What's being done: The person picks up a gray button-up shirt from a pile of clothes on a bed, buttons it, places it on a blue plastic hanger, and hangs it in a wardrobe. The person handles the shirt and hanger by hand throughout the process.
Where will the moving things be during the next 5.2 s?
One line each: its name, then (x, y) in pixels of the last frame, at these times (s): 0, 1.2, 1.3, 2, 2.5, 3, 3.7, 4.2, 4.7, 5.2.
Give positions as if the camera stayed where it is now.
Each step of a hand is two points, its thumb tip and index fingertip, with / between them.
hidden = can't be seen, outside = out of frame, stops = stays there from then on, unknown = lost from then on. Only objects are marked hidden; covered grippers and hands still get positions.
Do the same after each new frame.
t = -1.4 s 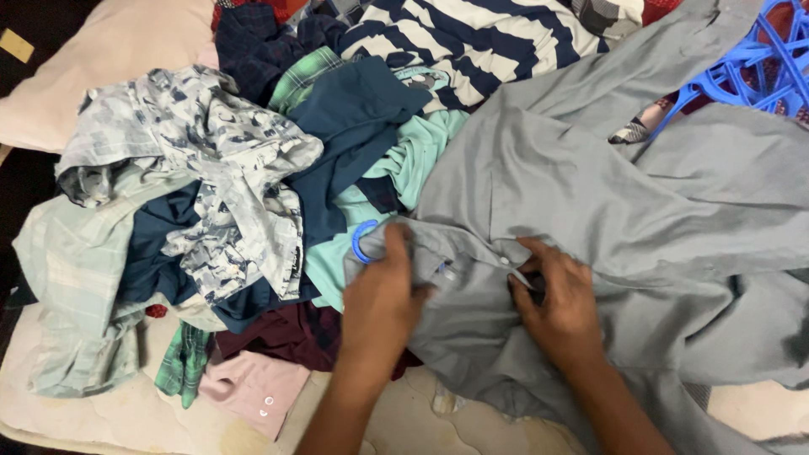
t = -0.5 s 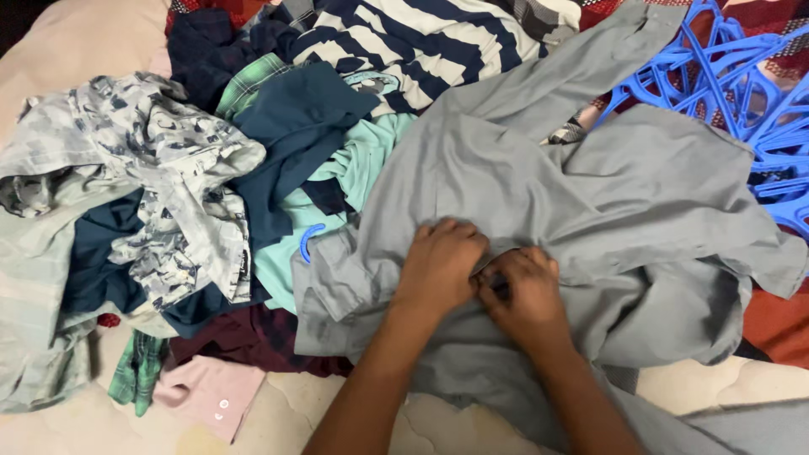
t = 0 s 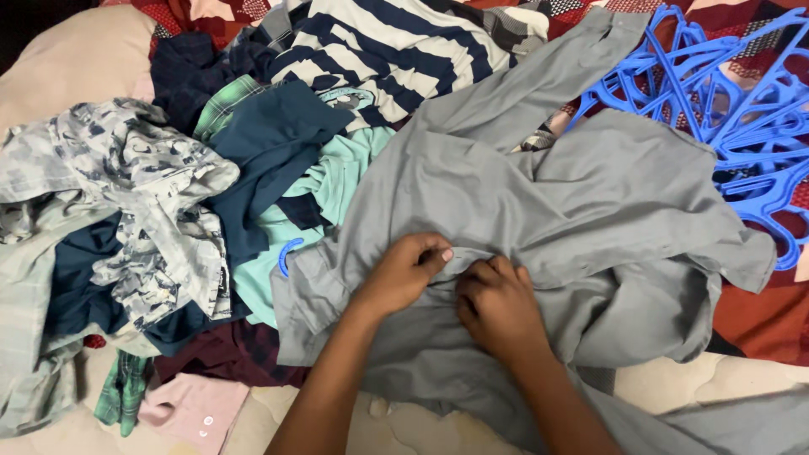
gray button-up shirt: (512, 234) (521, 237) (521, 236) (521, 234) (522, 236) (521, 236) (519, 235) (523, 250) (509, 245) (512, 236)
left hand: (451, 256)/(450, 261) (447, 264)/(446, 260) (450, 265)/(450, 261) (457, 271)/(462, 265) (457, 282)/(463, 271) (473, 289)/(469, 269) (476, 293)/(464, 280) (436, 289)/(433, 283) (487, 306)/(490, 264) (485, 257)/(486, 260)
right hand: (461, 306)/(462, 293) (462, 288)/(456, 275) (462, 288)/(459, 276) (477, 283)/(475, 268) (474, 286)/(476, 265) (483, 278)/(482, 272) (488, 279)/(487, 277) (567, 265)/(559, 223) (553, 244)/(560, 230) (528, 253)/(553, 267)

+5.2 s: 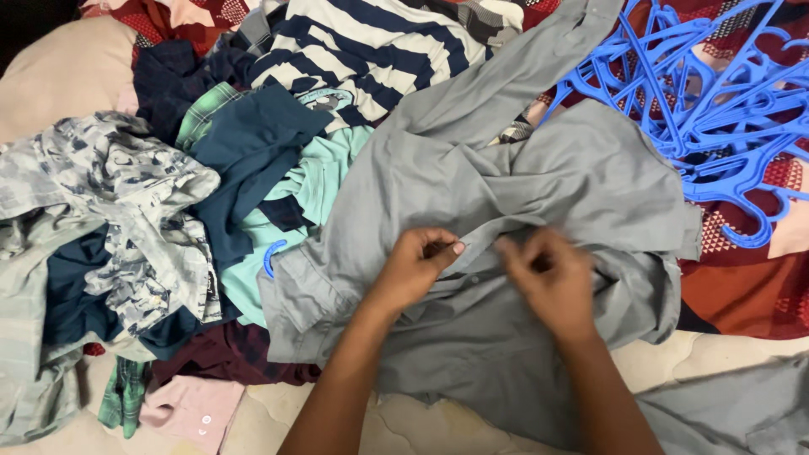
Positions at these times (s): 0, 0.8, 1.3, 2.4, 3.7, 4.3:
left hand: (462, 250)/(464, 252) (454, 256)/(450, 253) (447, 269)/(447, 261) (459, 275)/(450, 257) (468, 278)/(463, 253) (471, 270)/(469, 260)
right hand: (502, 244)/(527, 255) (473, 285)/(475, 273) (478, 282)/(485, 275) (489, 285)/(479, 273) (484, 281)/(478, 256) (491, 269)/(490, 262)

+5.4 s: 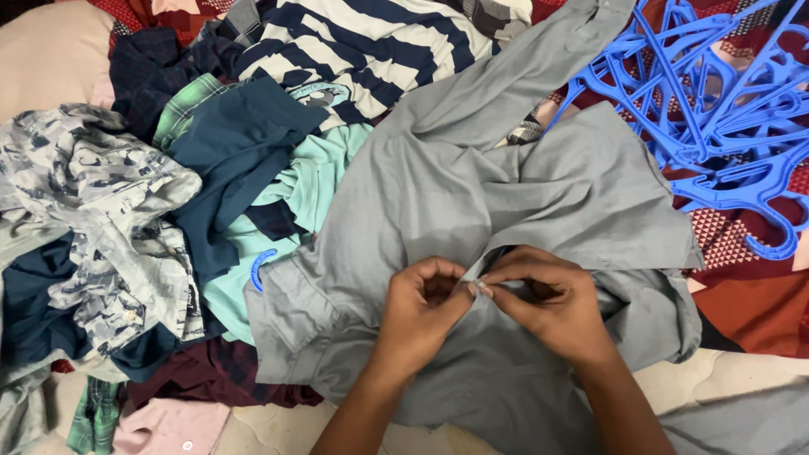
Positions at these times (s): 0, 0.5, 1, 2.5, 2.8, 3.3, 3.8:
left hand: (474, 288)/(474, 281) (474, 284)/(473, 278) (455, 280)/(471, 274) (483, 287)/(465, 261) (445, 305)/(456, 292) (479, 309)/(459, 287) (466, 271)/(465, 259)
right hand: (490, 292)/(488, 279) (491, 293)/(488, 277) (494, 292)/(487, 276) (497, 290)/(498, 286) (519, 272)/(531, 262) (578, 271)/(568, 263) (527, 280)/(517, 267)

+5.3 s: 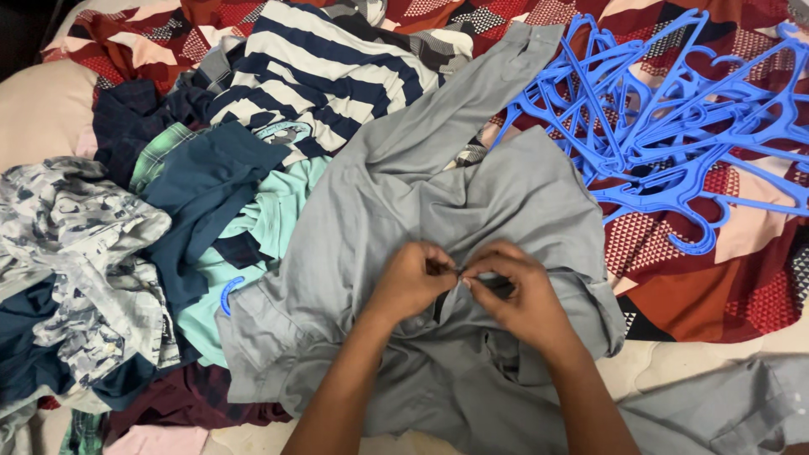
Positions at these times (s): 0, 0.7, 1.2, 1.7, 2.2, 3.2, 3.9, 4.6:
gray button-up shirt: (442, 238) (445, 235) (444, 235) (446, 236) (442, 236) (409, 257) stops
left hand: (455, 276)/(451, 269) (459, 263)/(459, 261) (456, 264)/(460, 261) (463, 279)/(461, 270) (475, 291)/(464, 276) (496, 267)/(489, 265) (481, 261)/(483, 263) (484, 268)/(483, 263)
right hand: (469, 284)/(471, 274) (473, 281)/(471, 271) (476, 281)/(474, 269) (474, 280)/(470, 262) (480, 276)/(476, 269) (534, 247)/(570, 218) (502, 277)/(503, 264) (506, 281)/(499, 268)

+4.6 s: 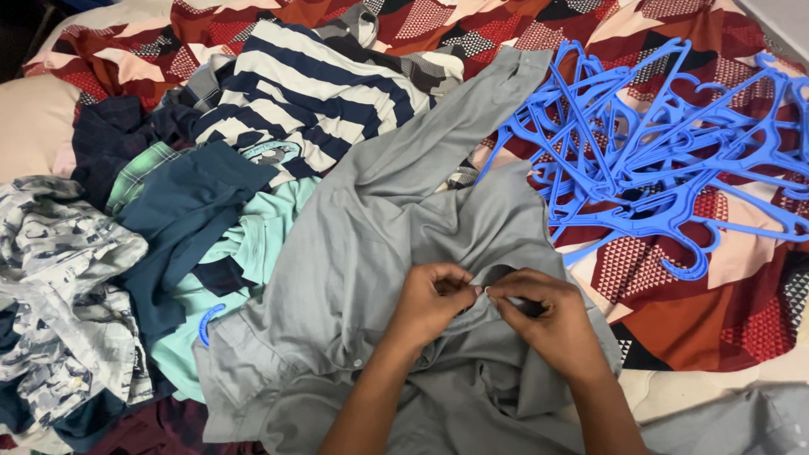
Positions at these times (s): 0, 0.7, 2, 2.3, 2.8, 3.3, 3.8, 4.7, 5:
gray button-up shirt: (394, 278) (394, 279) (397, 278) (394, 282) (393, 286) (418, 303) (419, 310) outside hidden
blue plastic hanger: (206, 321) (206, 321) (206, 321) (206, 321) (206, 321) (206, 331) (207, 340) hidden hidden
left hand: (477, 291)/(475, 286) (473, 290)/(481, 286) (496, 296)/(489, 276) (492, 288)/(492, 284) (473, 295)/(461, 293) (253, 313)/(211, 282) (256, 343)/(203, 321) unknown
right hand: (499, 305)/(492, 292) (498, 299)/(495, 284) (508, 290)/(507, 285) (507, 291)/(506, 286) (515, 297)/(516, 290) (610, 280)/(626, 275) (563, 293)/(567, 272) unknown

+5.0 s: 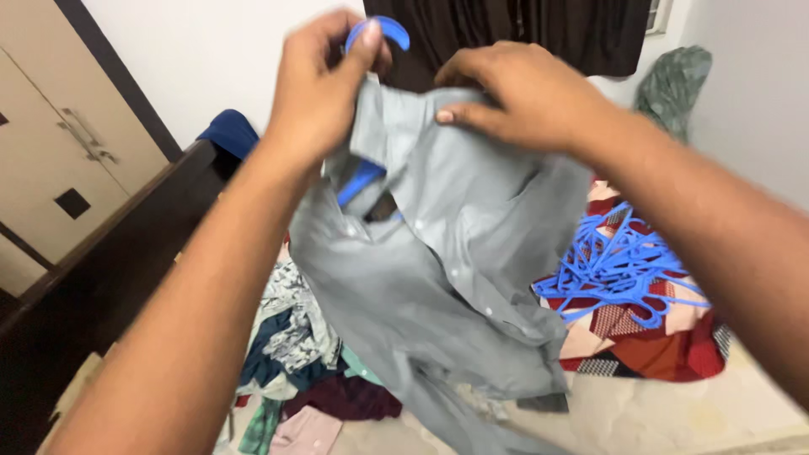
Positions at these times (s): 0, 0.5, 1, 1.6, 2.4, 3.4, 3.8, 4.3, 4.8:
gray button-up shirt: (442, 253) (470, 283) (436, 284) (436, 269) (426, 237) (477, 228) (446, 226) (478, 231) (452, 234)
blue plastic hanger: (364, 174) (358, 51) (401, 25) (366, 6) outside outside outside outside outside
left hand: (381, 27)/(385, 55) (319, 61)/(318, 81) (367, 21)/outside (376, 35)/(343, 16) outside (276, 1)/(299, 2) outside outside/(308, 1) (262, 54)/outside
right hand: (439, 116)/(445, 78) (467, 23)/(472, 6) (473, 57)/(460, 37) (496, 13)/(489, 12) outside outside outside outside outside

